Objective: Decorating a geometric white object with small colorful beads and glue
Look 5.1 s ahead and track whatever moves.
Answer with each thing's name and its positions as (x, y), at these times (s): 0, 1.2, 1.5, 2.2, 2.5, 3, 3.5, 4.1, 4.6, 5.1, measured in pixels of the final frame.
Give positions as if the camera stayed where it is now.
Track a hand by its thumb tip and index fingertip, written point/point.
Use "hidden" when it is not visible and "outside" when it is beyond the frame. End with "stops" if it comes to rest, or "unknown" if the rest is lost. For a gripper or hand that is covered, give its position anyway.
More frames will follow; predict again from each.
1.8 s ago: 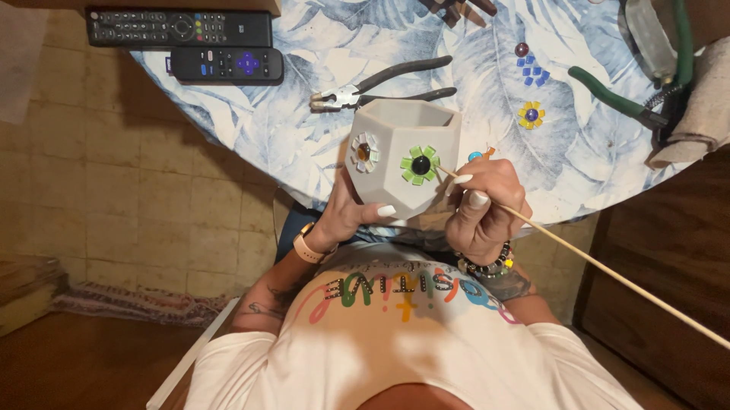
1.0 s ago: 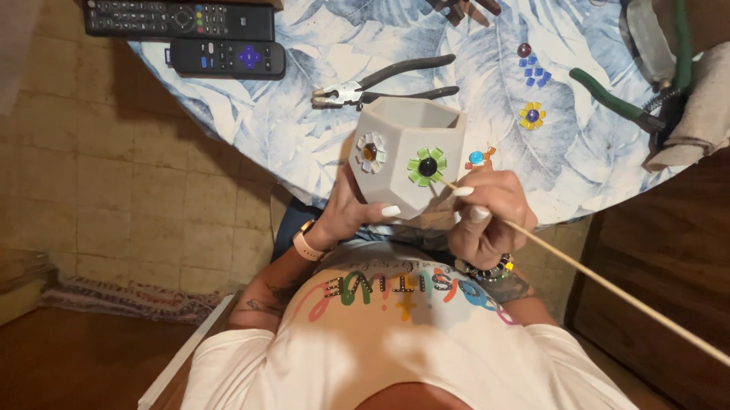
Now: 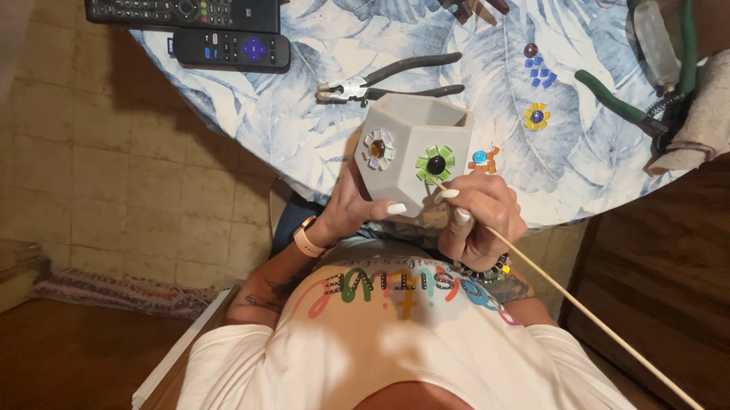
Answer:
long wooden skewer: (565, 292) (582, 265) (580, 253) (579, 267) (576, 276) (573, 270) stops
left hand: (405, 209)/(391, 129) (410, 209)/(399, 134) (410, 211)/(397, 138) (403, 210)/(390, 121) (405, 211)/(390, 125) (399, 209)/(386, 116) (401, 211)/(384, 119) (397, 208)/(383, 114) (399, 208)/(385, 114) (404, 211)/(390, 124)
right hand: (458, 211)/(446, 195) (476, 209)/(456, 199) (486, 210)/(462, 200) (481, 202)/(462, 189) (469, 199)/(452, 187) (464, 201)/(448, 188) (462, 202)/(443, 190) (462, 201)/(443, 189) (468, 198)/(451, 183) (471, 195)/(452, 183)

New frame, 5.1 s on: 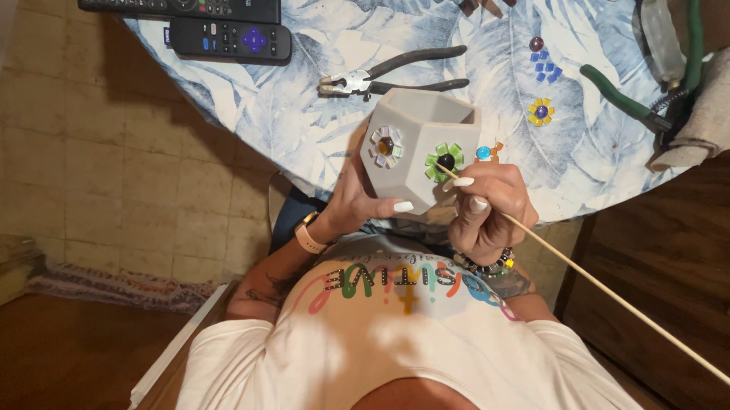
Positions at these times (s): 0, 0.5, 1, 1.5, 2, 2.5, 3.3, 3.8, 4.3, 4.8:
long wooden skewer: (584, 273) (583, 280) (580, 282) (590, 257) (596, 264) (591, 268) (638, 177) (618, 111) (599, 102) (597, 108)
right hand: (481, 195)/(460, 183) (476, 196)/(460, 183) (476, 198)/(460, 184) (501, 199)/(474, 186) (502, 191)/(477, 179) (497, 190)/(474, 179) (599, 175)/(567, 179) (577, 168)/(570, 188) (565, 171)/(558, 192) (567, 166)/(561, 186)

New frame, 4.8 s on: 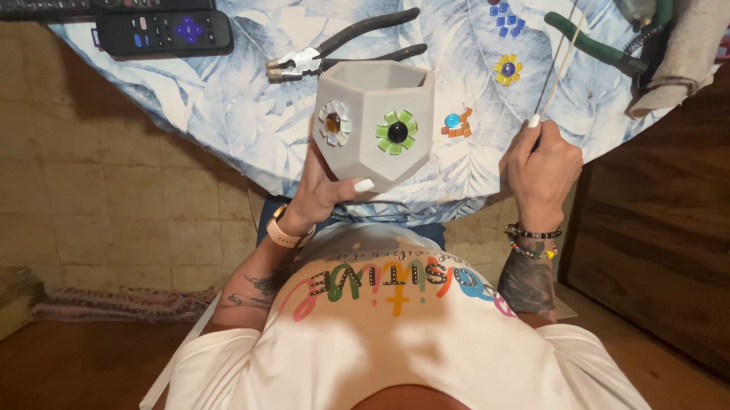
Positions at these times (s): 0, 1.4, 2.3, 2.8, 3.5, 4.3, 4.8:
long wooden skewer: (563, 59) (579, 54) (586, 44) (605, 32) (609, 116) (563, 159) (555, 170)
left hand: (373, 187)/(356, 102) (368, 187)/(352, 102) (377, 195)/(339, 92) (374, 192)/(345, 95) (374, 193)/(343, 91) (373, 190)/(342, 82) (366, 191)/(344, 85)
right hand: (540, 125)/(537, 147) (536, 129)/(527, 145) (536, 124)/(529, 139) (541, 124)/(530, 139) (553, 138)/(534, 144) (485, 137)/(456, 133) (455, 136)/(433, 132)

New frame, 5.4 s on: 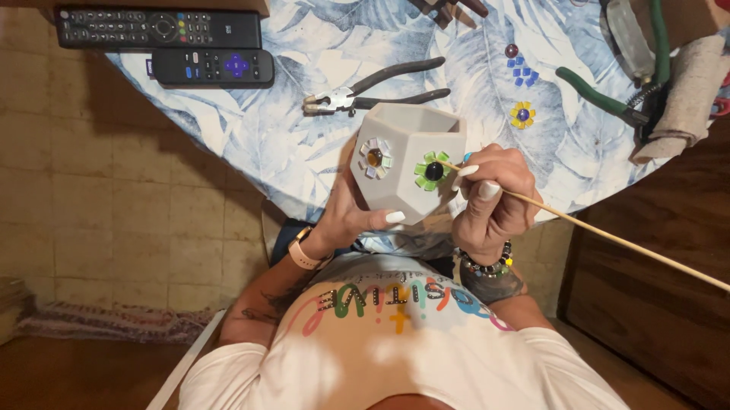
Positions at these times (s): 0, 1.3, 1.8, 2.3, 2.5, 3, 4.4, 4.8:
long wooden skewer: (586, 225) (600, 246) (590, 252) (587, 251) (585, 251) (590, 235) (598, 245) (597, 248)
left hand: (407, 218)/(387, 118) (403, 220)/(387, 133) (403, 221)/(394, 133) (401, 217)/(390, 131) (405, 219)/(394, 127) (406, 221)/(391, 133) (404, 220)/(402, 146) (411, 220)/(403, 144)
right hand: (490, 183)/(466, 173) (503, 197)/(476, 184) (487, 194)/(461, 181) (484, 194)/(459, 180) (484, 192)/(460, 181) (508, 196)/(473, 185) (516, 198)/(482, 186) (509, 202)/(477, 190)

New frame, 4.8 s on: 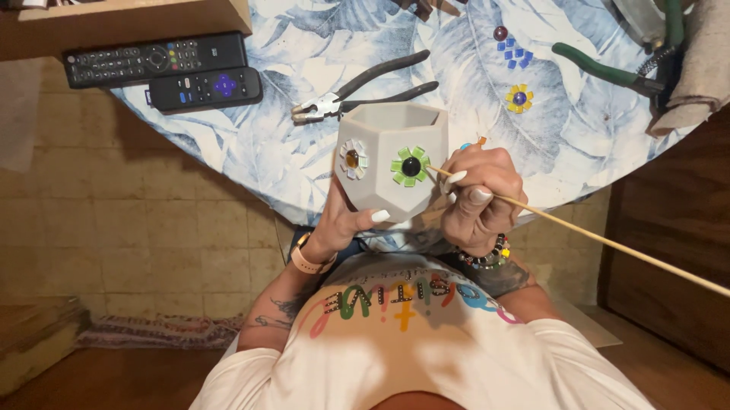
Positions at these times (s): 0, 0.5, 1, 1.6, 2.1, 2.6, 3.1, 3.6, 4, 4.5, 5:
white geometric pot with glass flowers: (391, 161) (391, 160) (391, 163) (390, 161) (392, 162) (391, 165) (390, 165) (389, 166) (389, 165) (390, 165) (403, 181)
long wooden skewer: (582, 231) (571, 247) (572, 255) (578, 238) (516, 246) (630, 125) (597, 89) (588, 86) (583, 81) (572, 83) (496, 108)
left hand: (395, 217)/(383, 141) (392, 215)/(380, 138) (392, 212)/(381, 139) (391, 214)/(382, 139) (391, 215)/(374, 138) (382, 218)/(367, 144) (380, 218)/(359, 147) (382, 219)/(360, 145) (381, 218)/(360, 146) (382, 221)/(358, 145) (382, 236)/(372, 162)
right hand: (485, 190)/(455, 181) (472, 190)/(449, 182) (474, 204)/(446, 194) (506, 201)/(478, 188) (479, 178)/(494, 125) (584, 144)/(560, 168) (538, 150)/(531, 178) (558, 144)/(560, 181) (561, 150)/(563, 181) (557, 151)/(563, 184) (429, 247)/(501, 127)

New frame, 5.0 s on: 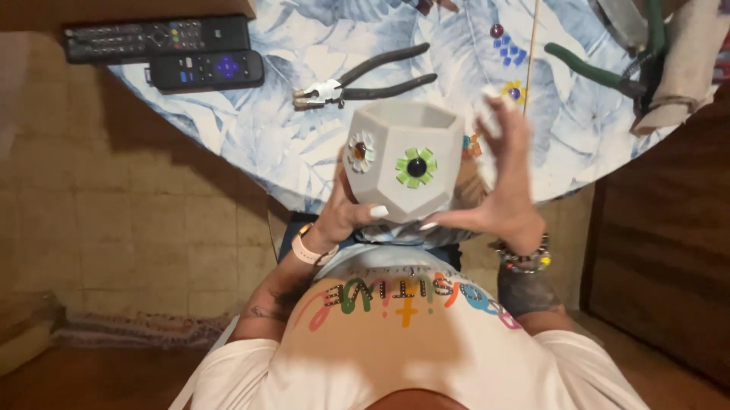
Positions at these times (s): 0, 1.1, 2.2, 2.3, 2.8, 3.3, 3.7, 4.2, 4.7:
white geometric pot with glass flowers: (404, 159) (400, 138) (392, 135) (392, 136) (442, 131) (495, 121) (463, 126) (400, 142) (387, 142)
left hand: (382, 212)/(374, 141) (389, 203)/(367, 158) (379, 188)/(351, 158) (380, 191)/(351, 159) (386, 239)/(357, 168) (375, 243)/(371, 195) (331, 201)/(328, 167) (329, 184)/(311, 146) (330, 182)/(313, 145)
right hand: (427, 225)/(500, 104) (389, 182)/(449, 92) (385, 176)/(434, 93) (383, 175)/(434, 93) (428, 205)/(494, 88) (441, 195)/(512, 81) (438, 207)/(504, 97) (393, 190)/(450, 101) (379, 183)/(428, 103)

